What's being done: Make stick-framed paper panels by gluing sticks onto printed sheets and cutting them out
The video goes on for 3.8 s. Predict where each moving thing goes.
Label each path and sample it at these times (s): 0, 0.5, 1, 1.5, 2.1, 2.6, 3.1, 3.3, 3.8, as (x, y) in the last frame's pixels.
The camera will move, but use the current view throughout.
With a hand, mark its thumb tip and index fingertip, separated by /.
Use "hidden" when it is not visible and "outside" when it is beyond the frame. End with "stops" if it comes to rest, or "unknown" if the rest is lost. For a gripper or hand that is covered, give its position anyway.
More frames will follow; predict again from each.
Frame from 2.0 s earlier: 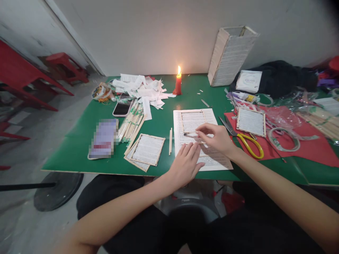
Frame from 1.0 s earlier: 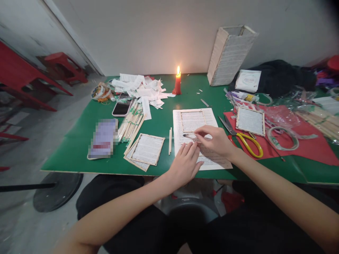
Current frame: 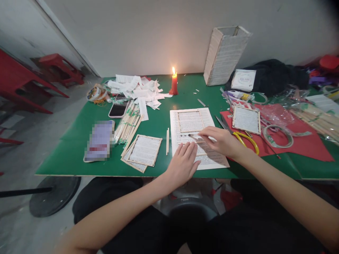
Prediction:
translucent hot-melt glue stick with blackened tip: (195, 135) (199, 135) (202, 134) (207, 133) (210, 131) (213, 130) (212, 128) stops
left hand: (201, 162)/(198, 147) (200, 162)/(197, 146) (200, 162)/(197, 147) (200, 162)/(197, 146) (201, 162)/(197, 146) (206, 163)/(199, 143) (213, 161)/(203, 139) (213, 162)/(201, 140) (213, 159)/(202, 137)
right hand: (204, 137)/(197, 139) (209, 137)/(202, 138) (212, 135)/(206, 137) (216, 133)/(209, 134) (218, 131)/(213, 133) (220, 129)/(214, 131) (221, 128)/(217, 128) (220, 128)/(217, 128) (222, 125)/(221, 126)

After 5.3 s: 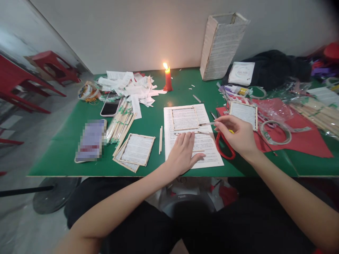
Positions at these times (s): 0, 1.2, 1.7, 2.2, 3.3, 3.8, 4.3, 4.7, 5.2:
translucent hot-melt glue stick with blackened tip: (207, 124) (207, 125) (207, 125) (207, 122) (173, 65) (170, 65) stops
right hand: (216, 124)/(215, 123) (216, 124)/(215, 124) (216, 124)/(215, 124) (216, 122)/(215, 122) (177, 65)/(178, 66) (173, 65)/(174, 67) stops

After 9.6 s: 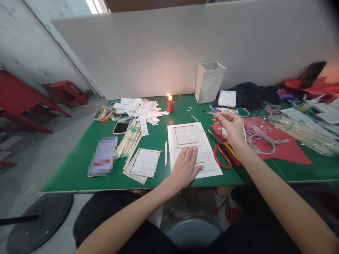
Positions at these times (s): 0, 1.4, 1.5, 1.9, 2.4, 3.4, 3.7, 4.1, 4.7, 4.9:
translucent hot-melt glue stick with blackened tip: (210, 113) (182, 149) (182, 148) (181, 149) (182, 150) (183, 155) (183, 157) (183, 158) stops
left hand: (202, 166)/(198, 151) (184, 171)/(183, 162) (184, 171)/(183, 162) (184, 172)/(182, 163) (182, 171)/(182, 162) (180, 171)/(178, 160) (180, 170)/(179, 158) (178, 165)/(179, 155) (184, 170)/(179, 164) (188, 176)/(181, 169)
right hand: (216, 114)/(217, 114) (187, 149)/(184, 150) (186, 149)/(184, 150) (186, 149)/(184, 151) (187, 152)/(184, 153) (188, 156)/(185, 160) (188, 157)/(186, 161) (187, 157)/(187, 162) stops

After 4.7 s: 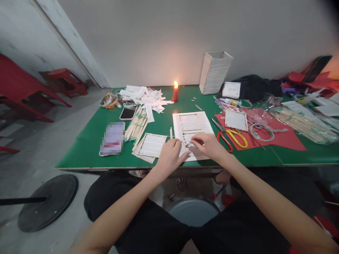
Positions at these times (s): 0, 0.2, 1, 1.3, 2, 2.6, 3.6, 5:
left hand: (189, 152)/(184, 147) (192, 157)/(186, 151) (188, 155)/(184, 139) (187, 155)/(184, 139) (187, 155)/(185, 140) (186, 156)/(184, 140) (186, 156)/(183, 140) (187, 151)/(186, 137)
right hand: (193, 141)/(192, 146) (193, 141)/(192, 146) (192, 143)/(192, 148) (191, 144)/(192, 148) (192, 146)/(192, 150) (192, 148)/(193, 154) (190, 142)/(192, 148) (195, 135)/(194, 137)

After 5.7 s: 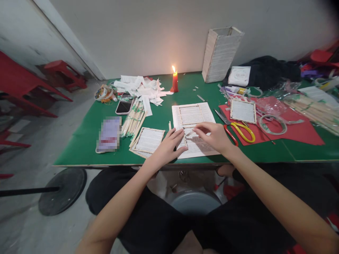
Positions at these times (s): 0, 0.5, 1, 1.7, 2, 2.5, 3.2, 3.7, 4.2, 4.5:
translucent hot-melt glue stick with blackened tip: (190, 133) (190, 133) (192, 133) (197, 133) (202, 130) (225, 106) (249, 93) (243, 98) (246, 97) (245, 95)
right hand: (194, 130)/(193, 133) (195, 130)/(194, 134) (197, 130)/(195, 133) (202, 129)/(200, 133) (208, 126)/(207, 130) (227, 106)/(227, 107) (253, 95)/(256, 94) (244, 102)/(245, 101) (249, 99)/(249, 100) (249, 99)/(249, 98)

